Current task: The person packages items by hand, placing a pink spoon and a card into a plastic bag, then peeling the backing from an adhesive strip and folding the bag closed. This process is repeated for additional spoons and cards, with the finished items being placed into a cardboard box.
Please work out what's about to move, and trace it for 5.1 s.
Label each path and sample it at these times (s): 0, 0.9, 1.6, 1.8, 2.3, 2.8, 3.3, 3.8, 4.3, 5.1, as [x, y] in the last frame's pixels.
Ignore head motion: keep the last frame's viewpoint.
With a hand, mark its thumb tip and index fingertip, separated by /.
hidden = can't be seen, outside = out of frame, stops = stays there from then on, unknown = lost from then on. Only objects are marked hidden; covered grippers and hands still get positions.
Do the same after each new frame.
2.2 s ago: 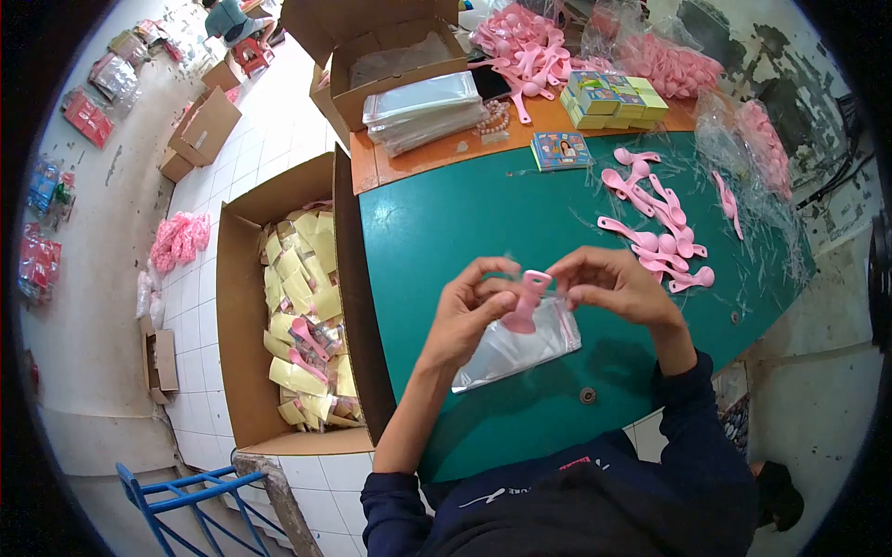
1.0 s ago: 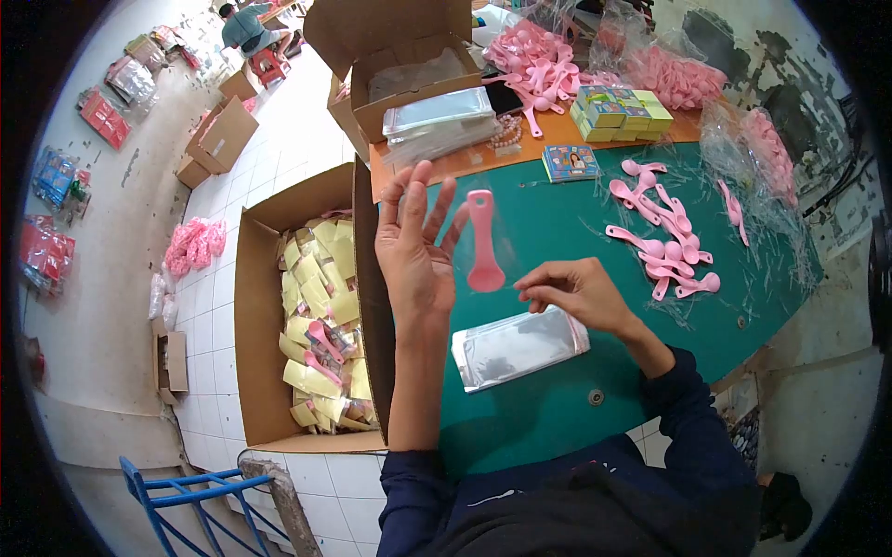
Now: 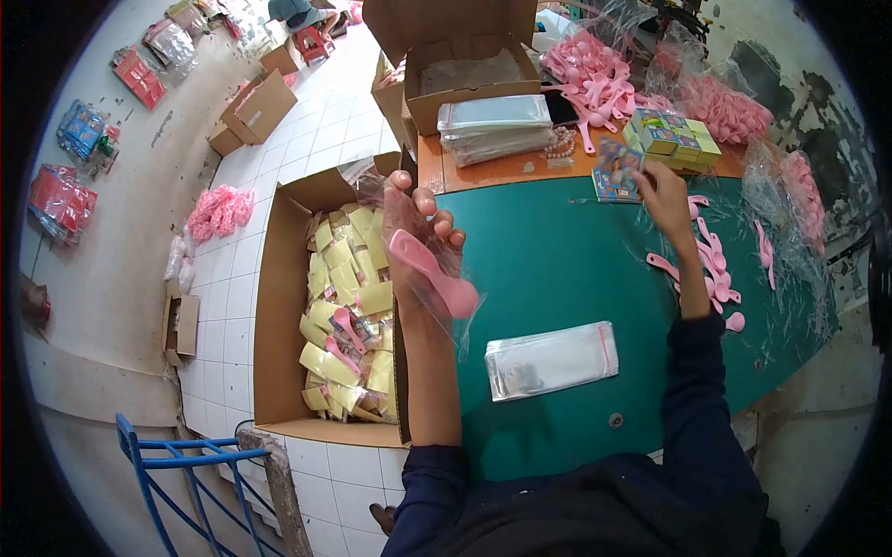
pink plastic spoon: [433, 273] [540, 274] [532, 301] [540, 307] [543, 333] [553, 307] hidden hidden hidden hidden
clear plastic bag: [425, 262] [557, 242] [542, 282] [553, 287] [552, 315] [547, 297] [530, 263] [530, 267] [522, 274] [521, 275]
picture card with yellow back: [619, 166] [639, 186] [608, 245] [593, 272] [561, 307] [542, 293] [528, 252] [531, 259] [520, 267] [521, 270]
left hand: [376, 202]/[396, 179] [542, 226]/[551, 219] [548, 253]/[558, 248] [558, 265]/[565, 254] [537, 315]/[532, 274] [517, 309]/[504, 265] [514, 307]/[495, 277] [513, 306]/[501, 269] [519, 316]/[518, 274] [514, 317]/[512, 279]
right hand: [635, 176]/[636, 174] [673, 197]/[678, 157] [650, 221]/[642, 207] [623, 249]/[618, 235] [588, 299]/[595, 291] [586, 289]/[598, 288] [541, 312]/[541, 295] [525, 333]/[529, 322] [560, 317]/[560, 303] [539, 340]/[542, 327]

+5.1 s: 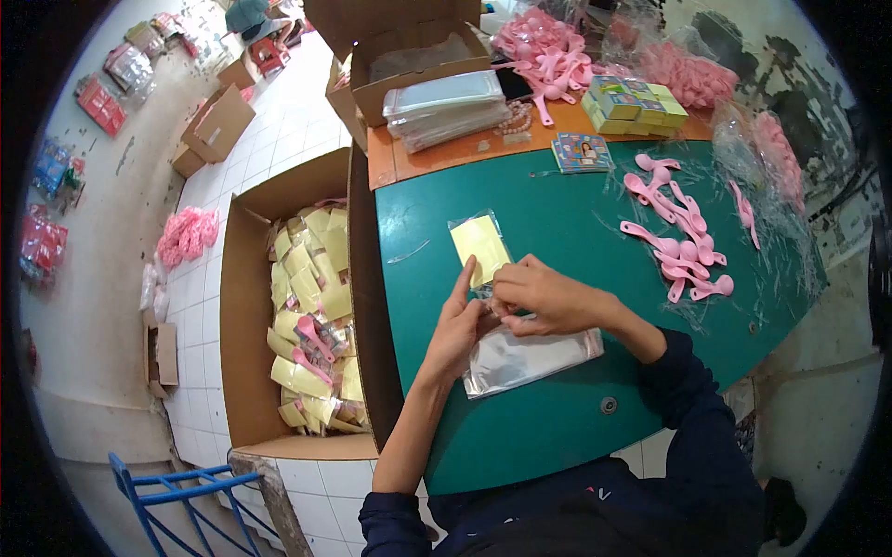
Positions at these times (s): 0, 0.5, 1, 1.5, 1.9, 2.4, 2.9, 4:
clear plastic bag: [482, 256] [487, 255] [474, 243] [471, 245] [471, 246] [493, 213] [451, 175] [451, 175]
picture card with yellow back: [481, 249] [485, 249] [472, 238] [469, 240] [470, 243] [490, 210] [449, 173] [449, 173]
left hand: [480, 304]/[475, 263] [484, 292]/[502, 265] [477, 284]/[471, 270] [473, 277]/[459, 270] [473, 279]/[458, 251] [447, 269]/[440, 244] [489, 243]/[467, 215] [546, 317]/[545, 299]
right hand: [509, 325]/[511, 310] [567, 270]/[551, 221] [512, 258]/[510, 257] [506, 249]/[512, 249] [505, 253]/[493, 232] [522, 213]/[513, 201] [532, 254]/[520, 223] [653, 197]/[652, 190]

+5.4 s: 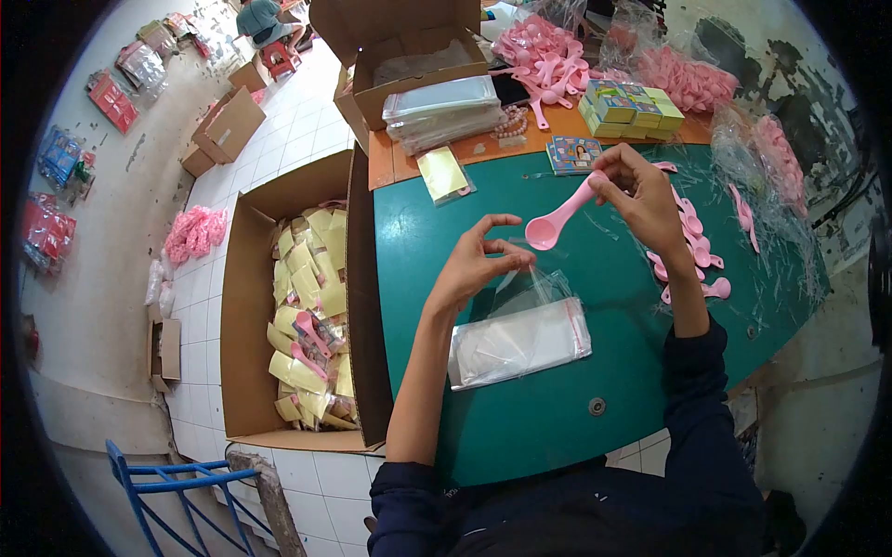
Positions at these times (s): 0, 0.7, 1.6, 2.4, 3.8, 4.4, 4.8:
pink plastic spoon: [563, 213] [559, 231] [478, 254] [490, 279] [500, 245] [500, 241] [502, 236]
clear plastic bag: [513, 299] [526, 274] [488, 228] [504, 248] [483, 234] [488, 225] [491, 220]
picture card with yellow back: [574, 153] [574, 153] [576, 154] [547, 225] [480, 217] [485, 208] [487, 204]
left hand: [531, 261]/[519, 224] [540, 250]/[530, 213] [457, 198]/[487, 200] [493, 220]/[508, 230] [482, 241]/[455, 216] [467, 272]/[457, 244] [478, 269]/[458, 237]
right hand: [594, 180]/[597, 171] [580, 194]/[583, 182] [592, 150]/[599, 135] [566, 201]/[550, 189] [509, 219]/[497, 203] [502, 229]/[492, 211] [502, 221]/[496, 198]

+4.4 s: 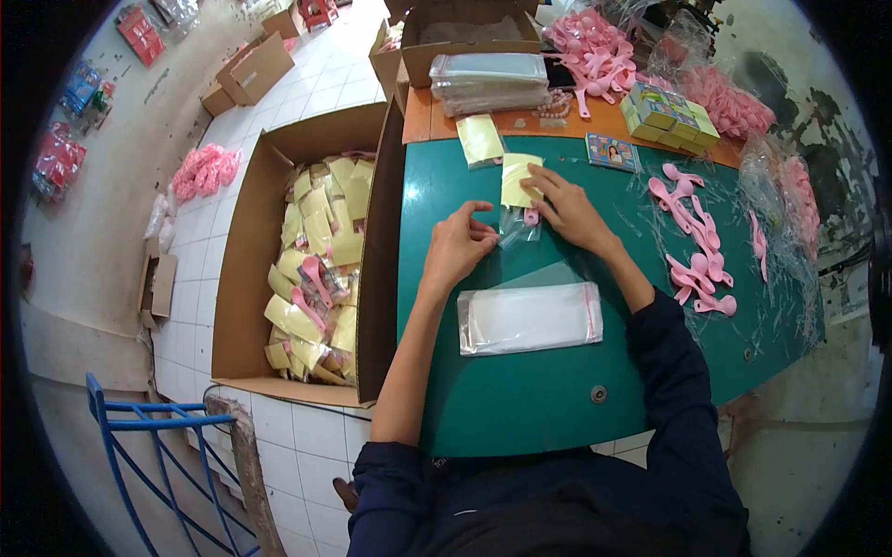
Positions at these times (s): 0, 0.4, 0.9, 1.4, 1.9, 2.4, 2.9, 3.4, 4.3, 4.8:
pink plastic spoon: [531, 214] [533, 210] [532, 215] [531, 219] [530, 224] [536, 214] [535, 220] [532, 224] [531, 169] [531, 169]
clear plastic bag: [521, 196] [527, 192] [518, 196] [517, 197] [522, 207] [524, 212] [513, 202] [511, 202] [517, 147] [517, 147]
picture card with yellow back: [521, 180] [525, 175] [518, 181] [517, 187] [516, 189] [518, 189] [512, 195] [510, 195] [515, 141] [515, 141]
pink plastic spoon: hidden hidden hidden hidden hidden hidden hidden [757, 234] [757, 234] [745, 219]
clear plastic bag: [530, 312] [530, 312] [530, 312] [530, 312] [530, 312] [530, 312] [530, 312] [530, 312] [537, 298] [549, 276]
left hand: [495, 238]/[489, 210] [506, 237]/[490, 203] [502, 242]/[493, 213] [508, 223]/[504, 208] [515, 232]/[521, 228] [504, 238]/[507, 220] [513, 226]/[504, 230] [508, 225]/[494, 217] [545, 284]/[546, 263] [550, 261]/[543, 247]
right hand: [534, 203]/[527, 184] [536, 195]/[534, 171] [522, 242]/[520, 222] [515, 248]/[518, 241] [688, 179]/[693, 171] [544, 230]/[548, 221] [546, 215]/[545, 219] [541, 213]/[543, 207] [677, 204]/[681, 202] [750, 199]/[751, 188]

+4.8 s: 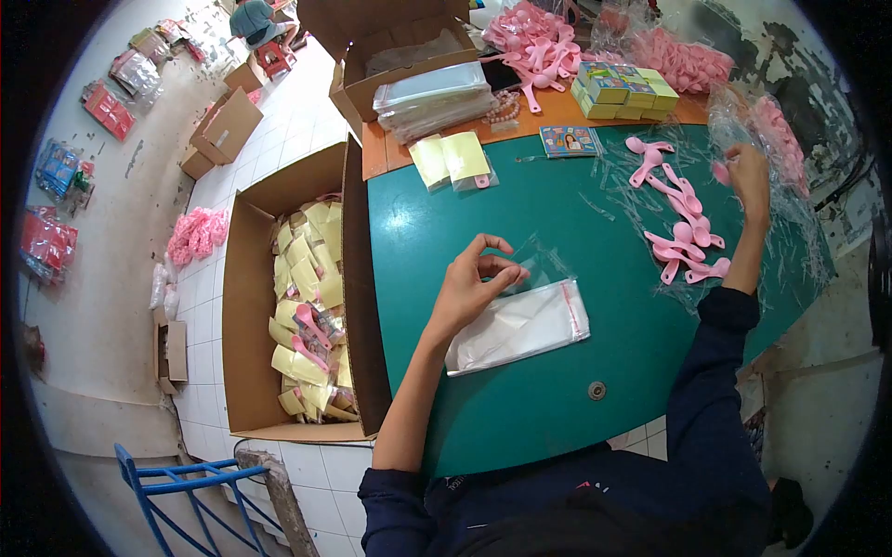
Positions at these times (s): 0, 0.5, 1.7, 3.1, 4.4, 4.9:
pink plastic spoon: [722, 174] [672, 143] [495, 287] [487, 259] hidden hidden
clear plastic bag: [519, 283] [516, 274] [500, 254] [490, 244] [506, 235] [506, 229]
picture card with yellow back: [570, 139] [570, 139] [570, 139] [502, 226] [508, 212] [509, 212]
left hand: [516, 268]/[507, 255] [516, 262]/[515, 253] [481, 232]/[511, 238] [513, 205]/[508, 200] [482, 285]/[474, 256] [448, 270]/[445, 246]
right hand: [721, 151]/[719, 140] [696, 118]/[698, 115] [543, 183]/[528, 186] [529, 213]/[524, 199] [519, 287]/[521, 272] [491, 293]/[497, 285]

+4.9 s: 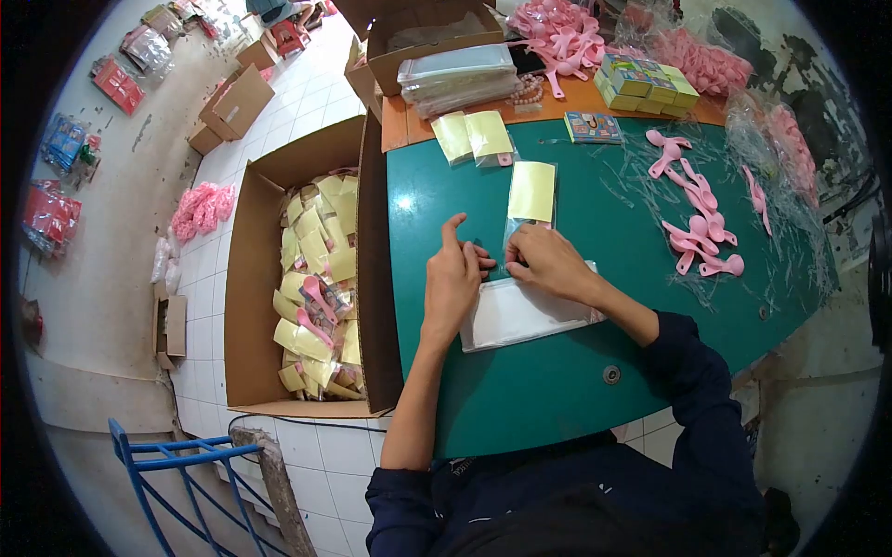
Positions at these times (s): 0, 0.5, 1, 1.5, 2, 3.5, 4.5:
pink plastic spoon: hidden [541, 231] [534, 239] [527, 247] [544, 232] [535, 162] [511, 148]
clear plastic bag: [530, 206] [528, 208] [517, 221] [509, 226] [523, 221] [509, 146] [495, 129]
picture card with yellow back: [531, 191] [528, 195] [517, 211] [504, 214] [517, 207] [504, 138] [488, 119]
pink plastic spoon: [758, 198] [758, 198] [758, 198] [758, 198] [758, 198] [758, 198] [768, 214]
left hand: [470, 242]/[467, 219] [466, 242]/[465, 221] [498, 254]/[487, 226] [502, 250]/[507, 235] [507, 259]/[514, 243] [508, 185]/[494, 156] [554, 283]/[556, 262]
right hand: [511, 269]/[517, 262] [507, 275]/[511, 266] [503, 296]/[503, 282] [667, 167]/[669, 159] [559, 248]/[562, 238] [612, 171]/[598, 151] [737, 164]/[736, 156]

